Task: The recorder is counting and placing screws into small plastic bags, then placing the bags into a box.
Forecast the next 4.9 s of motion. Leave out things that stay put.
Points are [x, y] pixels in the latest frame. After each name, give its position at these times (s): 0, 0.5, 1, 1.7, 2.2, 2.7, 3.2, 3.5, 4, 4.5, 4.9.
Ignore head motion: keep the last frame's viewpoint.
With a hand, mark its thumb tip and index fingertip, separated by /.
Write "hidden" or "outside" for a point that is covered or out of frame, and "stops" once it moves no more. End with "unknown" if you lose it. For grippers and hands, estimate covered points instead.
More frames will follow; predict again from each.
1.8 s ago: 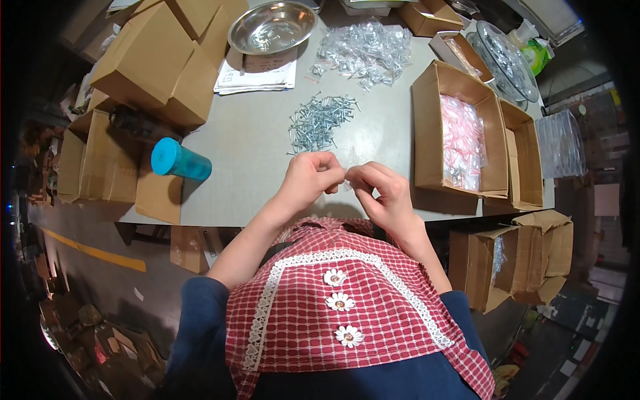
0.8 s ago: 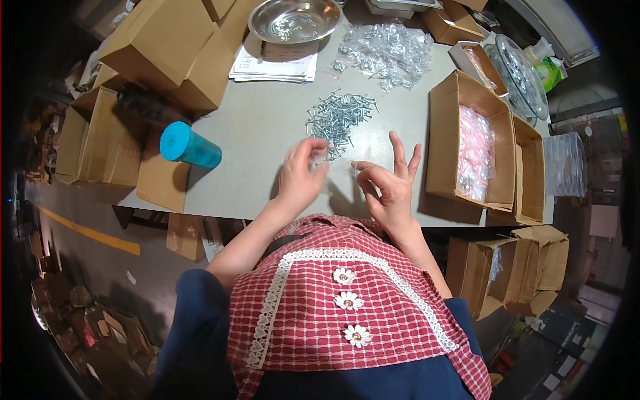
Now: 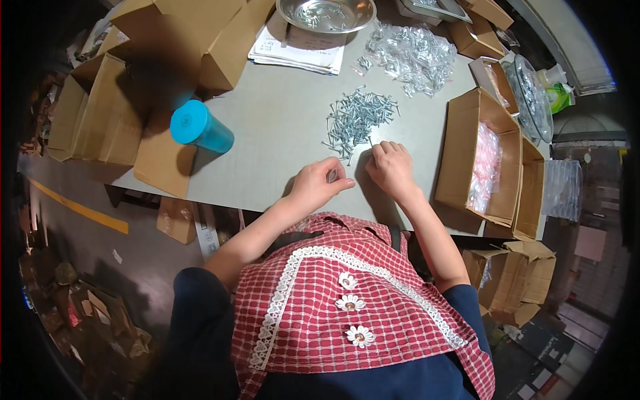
small clear plastic bag: [332, 176] [358, 176] [337, 168] [345, 176] [354, 188] [402, 182] [411, 200] [445, 219] [519, 263] hidden hidden
small bunch of silver screws: [371, 147] [372, 164] [337, 169] [339, 175] [368, 181] [401, 190] [407, 206] [441, 224] [519, 259] hidden hidden
left hand: [351, 182]/[336, 181] [373, 188]/[360, 186] [358, 172]/[349, 170] [354, 176]/[343, 170] [367, 206]/[358, 181] [376, 164]/[376, 157] [417, 187]/[412, 191] [449, 200]/[444, 203] [473, 184]/[476, 170] [452, 177]/[450, 167] [459, 168]/[457, 166]
right hand: [373, 161]/[378, 156] [373, 171]/[372, 165] [368, 160]/[369, 148] [360, 178]/[358, 169] [360, 193]/[356, 181] [412, 168]/[409, 167] [424, 189]/[417, 188] [457, 206]/[450, 210] [512, 268]/[513, 263] [495, 249]/[497, 242] [491, 229]/[492, 221]

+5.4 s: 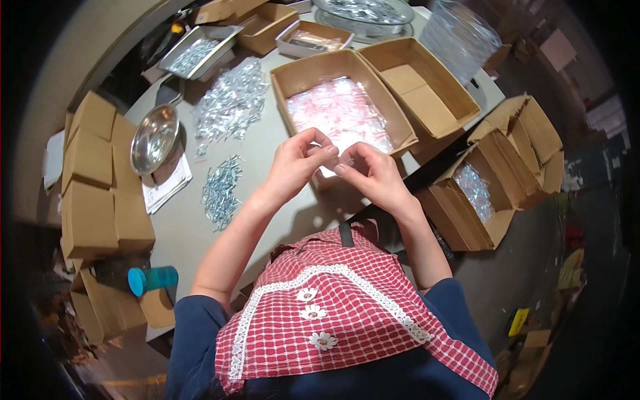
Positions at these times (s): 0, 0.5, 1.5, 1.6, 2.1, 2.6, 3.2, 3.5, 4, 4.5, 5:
small clear plastic bag: [331, 167] [282, 189] [272, 227] [274, 232] [255, 226] [232, 241] [235, 234] [239, 227] [239, 227] [249, 221] [257, 215]
small bunch of silver screws: hidden hidden hidden hidden hidden [235, 218] [250, 210] [245, 215] [242, 219] [253, 215] [254, 214]
left hand: [332, 149]/[330, 151] [277, 187]/[275, 189] [271, 224]/[274, 231] [273, 227]/[274, 234] [260, 237]/[245, 218] [238, 247]/[227, 237] [240, 240]/[228, 226] [245, 232]/[232, 215] [245, 233]/[232, 218] [253, 228]/[241, 212] [263, 222]/[250, 206]
right hand: [337, 173]/[345, 161] [287, 188]/[289, 185] [267, 230]/[281, 229] [268, 229]/[280, 228] [257, 224]/[253, 207] [243, 224]/[240, 208] [254, 205]/[255, 204] [249, 208]/[248, 208] [246, 212]/[245, 213] [259, 215]/[256, 213] [262, 211]/[253, 203]

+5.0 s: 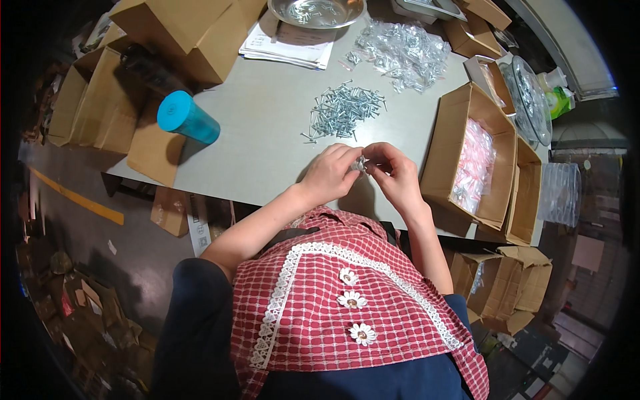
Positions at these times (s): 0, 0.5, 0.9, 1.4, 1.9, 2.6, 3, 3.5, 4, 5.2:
small clear plastic bag: [357, 164] [366, 165] [367, 163] [360, 160] [364, 166] [399, 162] [414, 171] [418, 201] [469, 232] hidden
small bunch of silver screws: [362, 163] [366, 166] [368, 165] [359, 162] [363, 168] [393, 163] [411, 178] [416, 206] [466, 236] hidden
left hand: [354, 173]/[360, 151] [364, 176]/[370, 156] [366, 173]/[372, 154] [358, 169]/[366, 148] [358, 174]/[373, 148] [357, 165]/[359, 141] [401, 157]/[403, 146] [429, 187]/[424, 188] [464, 210]/[458, 209] [447, 190]/[447, 184]
right hand: [370, 167]/[368, 153] [381, 167]/[384, 147] [393, 165]/[399, 147] [374, 187]/[379, 183] [374, 177]/[373, 167] [414, 166]/[417, 166] [434, 162]/[434, 162] [431, 193]/[427, 192] [478, 240]/[473, 243] [450, 200]/[447, 192]

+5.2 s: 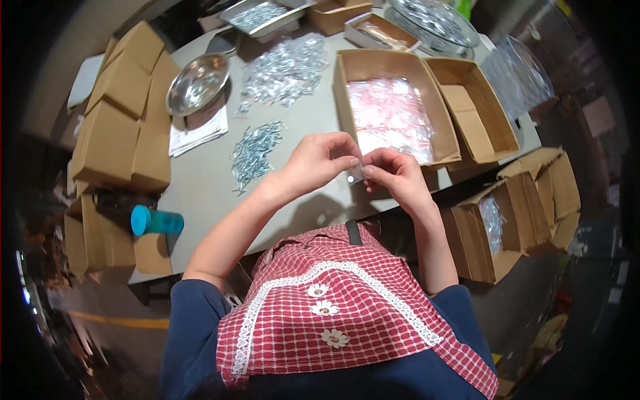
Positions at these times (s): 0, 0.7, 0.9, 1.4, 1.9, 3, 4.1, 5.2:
small clear plastic bag: [356, 172] [296, 187] [295, 193] [278, 188] [278, 182] [283, 187] [285, 202] [257, 217]
left hand: [356, 162]/[355, 157] [290, 186]/[287, 182] [292, 193]/[291, 198] [278, 190]/[274, 194] [276, 193]/[279, 189] [282, 198]/[279, 198] [283, 204]/[290, 200] [259, 214]/[248, 222]
right hand: [365, 169]/[361, 164] [294, 194]/[307, 199] [290, 199]/[300, 202] [278, 197]/[281, 190] [283, 192]/[285, 190] [288, 200]/[294, 196] [290, 198]/[287, 194] [291, 191]/[290, 187]

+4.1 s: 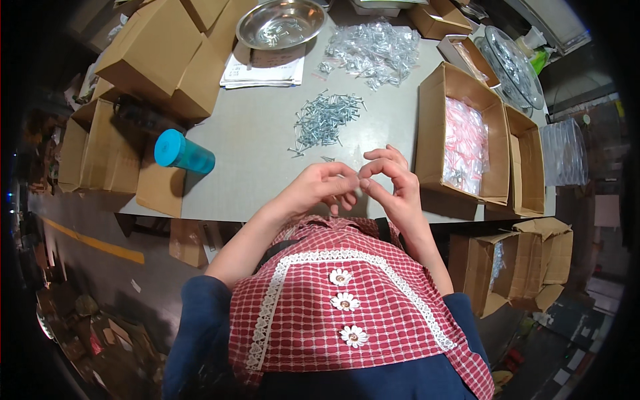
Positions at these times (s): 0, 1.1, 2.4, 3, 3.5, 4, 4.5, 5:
small clear plastic bag: [357, 184] [303, 185] [330, 173] [352, 181] [409, 169] [437, 198] [469, 208] hidden
small bunch of silver screws: hidden [345, 148] [330, 169] [374, 170] [410, 172] [434, 202] [469, 210] hidden
left hand: [357, 187]/[359, 184] [308, 183]/[290, 187] [350, 185]/[332, 175] [365, 198]/[362, 165] [399, 159]/[399, 152] [442, 185]/[437, 186] [476, 196]/[473, 197] [435, 162]/[434, 151]
right hand: [366, 183]/[364, 177] [343, 170]/[343, 166] [337, 169]/[333, 159] [366, 182]/[366, 177] [419, 166]/[416, 163] [448, 191]/[448, 183] [481, 212]/[475, 211] [498, 253]/[496, 251]

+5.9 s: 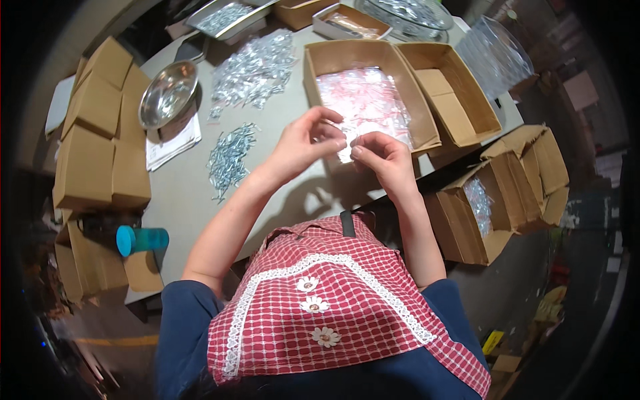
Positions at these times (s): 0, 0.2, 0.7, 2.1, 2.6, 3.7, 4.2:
small clear plastic bag: [346, 148] [324, 173] [283, 193] [255, 212] [257, 221] [257, 193] [252, 195]
left hand: [341, 138]/[338, 126] [316, 161]/[315, 160] [267, 186]/[261, 176] [251, 213]/[257, 216] [255, 223]/[260, 221] [255, 209]/[252, 212] [251, 207]/[247, 211]
right hand: [357, 148]/[355, 147] [325, 173]/[326, 177] [282, 200]/[297, 200] [251, 221]/[265, 220] [257, 227]/[268, 225] [261, 208]/[264, 206] [258, 205]/[257, 200]

